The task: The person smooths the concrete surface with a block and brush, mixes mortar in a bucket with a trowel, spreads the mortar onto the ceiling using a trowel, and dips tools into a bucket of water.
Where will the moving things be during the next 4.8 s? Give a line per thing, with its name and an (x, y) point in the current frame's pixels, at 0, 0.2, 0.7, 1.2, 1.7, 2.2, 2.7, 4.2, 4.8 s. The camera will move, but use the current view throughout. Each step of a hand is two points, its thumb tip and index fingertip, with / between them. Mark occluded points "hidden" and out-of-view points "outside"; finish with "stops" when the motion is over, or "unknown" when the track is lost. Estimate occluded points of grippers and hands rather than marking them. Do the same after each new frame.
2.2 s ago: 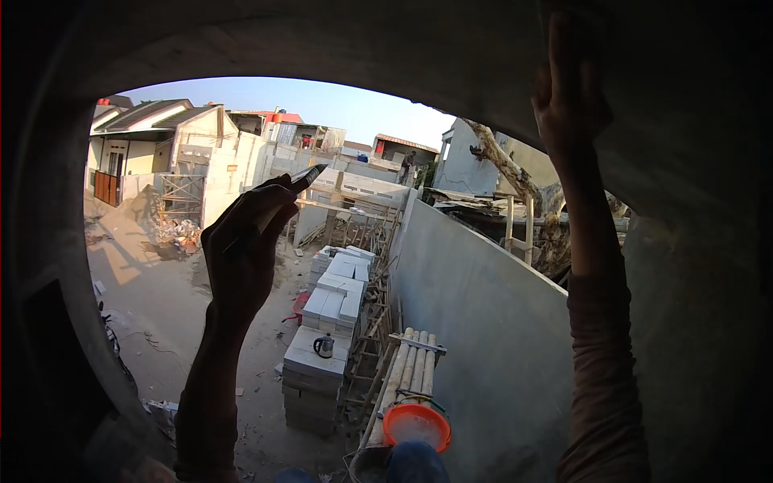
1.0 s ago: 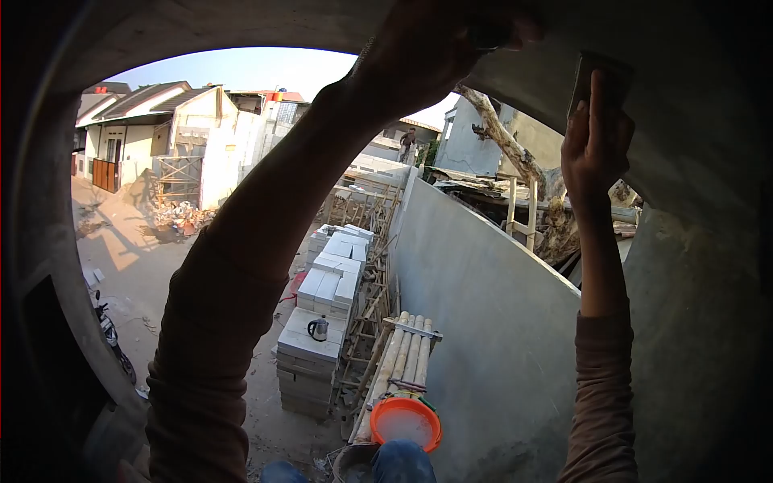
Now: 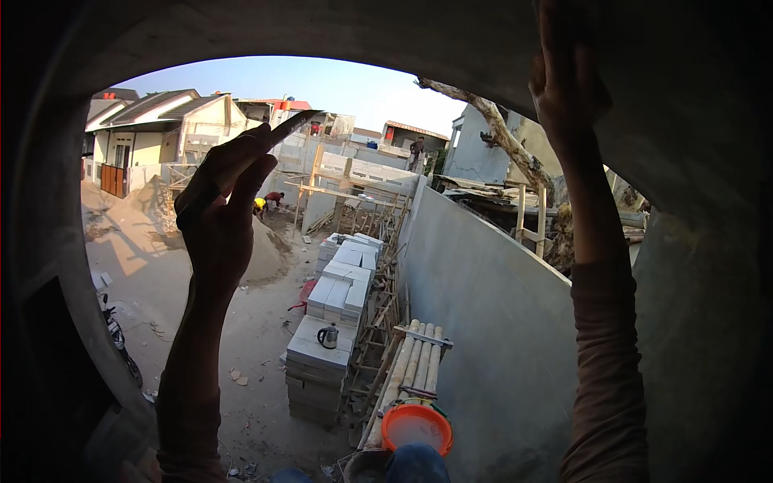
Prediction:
flat paint brush: (260, 145) (228, 153) (215, 178) (242, 199) (251, 191) (215, 203) (412, 150) (270, 195) (293, 192)
green-edged smoothing block (float): (565, 17) (592, 71) (618, 37) (557, 17) (548, 71) (571, 97) (569, 134) (560, 98) (556, 37)
left hand: (265, 167)/(261, 139) (229, 180)/(224, 152) (218, 196)/(216, 176) (244, 215)/(241, 198) (246, 228)/(243, 210) (215, 228)/(211, 210) (440, 135)/(461, 120) (269, 214)/(266, 200) (286, 218)/(289, 205)
right hand: (558, 49)/(557, 7) (580, 97)/(574, 58) (594, 61)/(606, 23) (547, 60)/(530, 16) (550, 90)/(523, 64) (576, 110)/(551, 84) (566, 154)/(558, 125) (564, 114)/(547, 86) (543, 74)/(525, 43)

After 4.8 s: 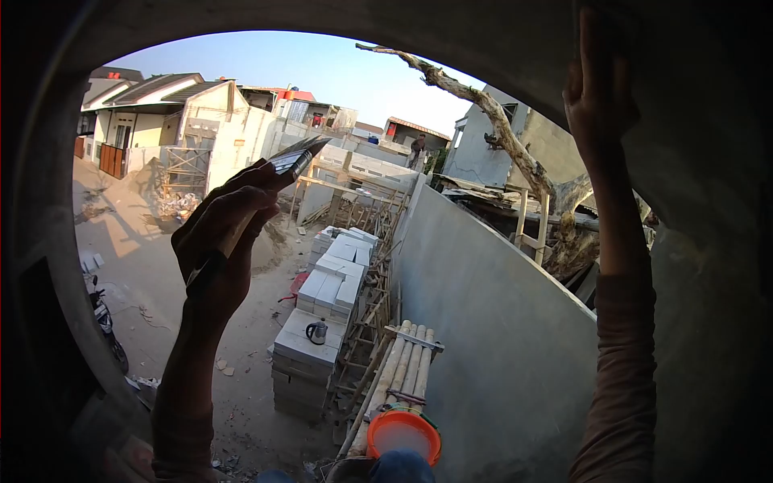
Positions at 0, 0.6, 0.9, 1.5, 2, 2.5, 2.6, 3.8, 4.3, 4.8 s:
flat paint brush: (275, 176) (340, 176) (361, 179) (318, 139) (280, 337) (295, 414) (292, 419) (147, 309) outside hidden
green-edged smoothing block (float): (601, 27) (521, 45) (577, 5) outside (364, 355) (328, 399) (335, 399) (328, 305) (709, 130) hidden
left hand: (265, 209)/(269, 193) (321, 221)/(329, 205) (352, 238)/(356, 212) (300, 206)/(312, 181) (279, 349)/(279, 342) (297, 420)/(294, 416) (294, 421)/(294, 416) (152, 333)/(147, 322) outside unknown
right hand: (582, 67)/(570, 26) (533, 65)/(507, 35) (560, 44)/outside (494, 17)/outside (361, 363)/(378, 338) (330, 402)/(336, 375) (332, 403)/(340, 378) (345, 310)/(360, 265) (690, 165)/(721, 86) unknown

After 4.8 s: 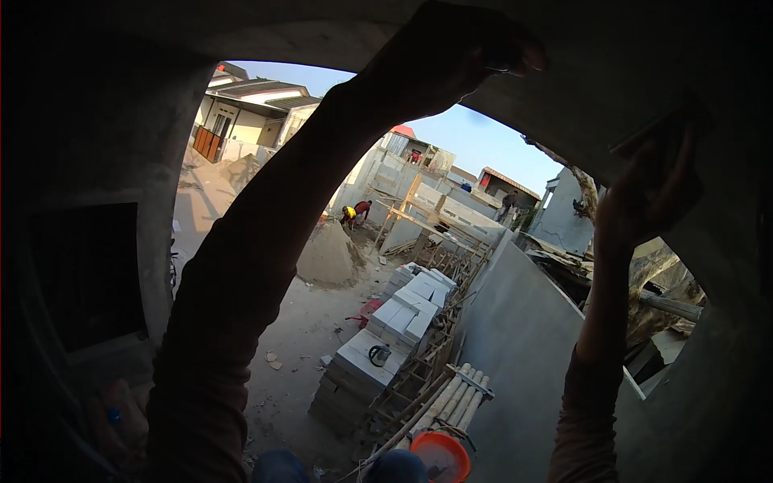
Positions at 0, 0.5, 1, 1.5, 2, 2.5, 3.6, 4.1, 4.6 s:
flat paint brush: (507, 60) (322, 33) (331, 84) (356, 6) outside outside outside (324, 13) (281, 82)
green-edged smoothing block (float): (662, 130) (563, 71) (611, 23) outside (633, 29) outside (539, 45) (598, 51) (544, 39)
left hand: (523, 65)/(538, 51) (328, 50)/(345, 30) (329, 97)/(348, 76) (369, 31)/(379, 3) outside outside (298, 2)/outside (318, 38)/(336, 6) (276, 105)/(295, 72)
right hand: (648, 143)/(685, 123) (547, 92)/(550, 67) (525, 32)/(524, 2) (520, 26)/outside (596, 50)/(624, 26) (543, 29)/outside (535, 72)/(525, 39) (568, 76)/(570, 36) (524, 77)/(514, 43)

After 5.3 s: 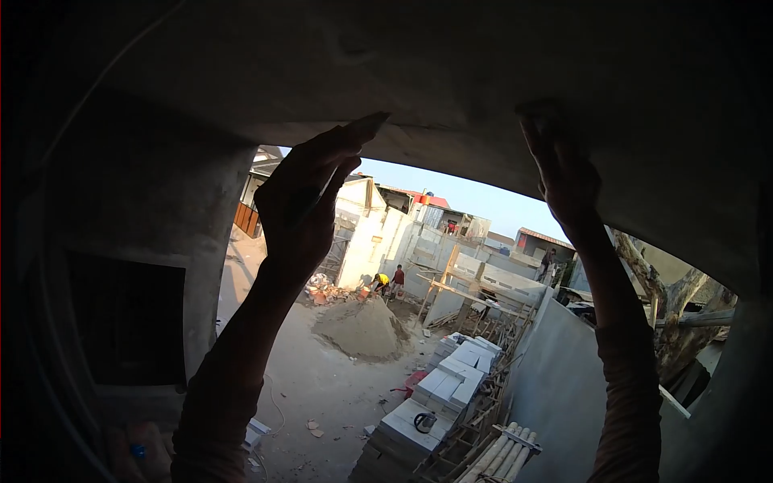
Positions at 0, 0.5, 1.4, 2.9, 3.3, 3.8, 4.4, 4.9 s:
flat paint brush: (353, 139) (368, 110) (403, 166) (526, 176) (491, 180) (448, 187) (415, 207) (426, 264)
green-edged smoothing block (float): (543, 118) (583, 73) (494, 257) (661, 208) (647, 137) (586, 127) (637, 152) (621, 138)
left hand: (354, 159)/(358, 137) (363, 136)/(373, 110) (395, 187)/(421, 156) (539, 173)/(552, 164) (497, 110)/(505, 91) (443, 205)/(450, 185) (412, 221)/(417, 202) (426, 276)/(433, 263)
right hand: (546, 136)/(524, 111) (568, 113)/(560, 75) (482, 283)/(483, 251) (648, 215)/(682, 200) (627, 140)/(655, 122) (576, 154)/(571, 129) (612, 163)/(616, 145) (603, 145)/(605, 118)

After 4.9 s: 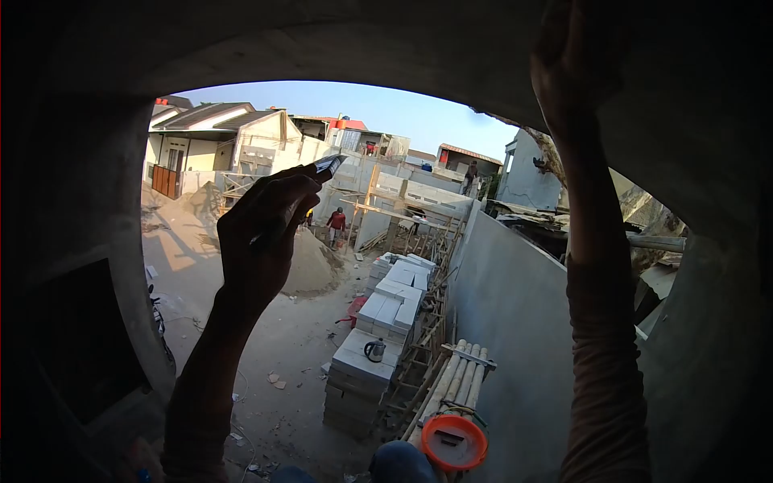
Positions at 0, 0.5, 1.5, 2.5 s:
flat paint brush: (304, 184) (300, 289) (357, 410) hidden
green-edged smoothing block (float): (586, 10) (634, 60) (433, 351) (426, 347)
left hand: (308, 201)/(313, 182) (299, 300)/(298, 292) (360, 410)/(357, 406) (341, 394)/(340, 399)
right hand: (555, 19)/outside (619, 78)/(617, 38) (433, 358)/(447, 335) (429, 347)/(435, 333)

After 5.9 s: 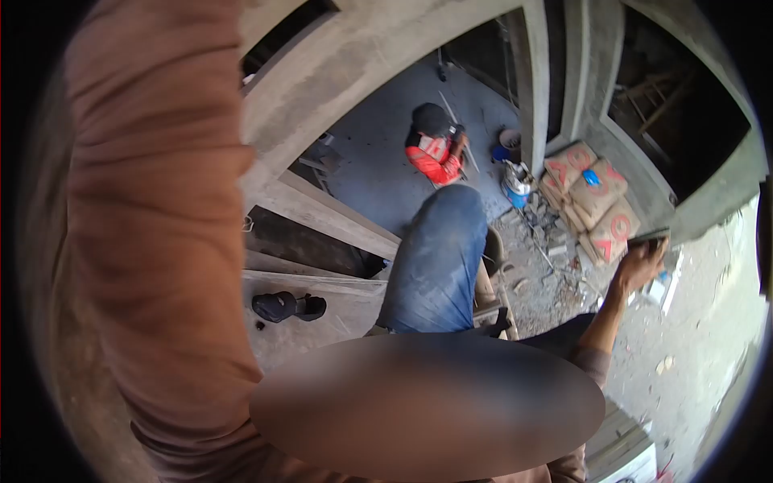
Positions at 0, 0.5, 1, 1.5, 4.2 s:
green-edged smoothing block (float): hidden (603, 199) (527, 136) (433, 32) (499, 85)

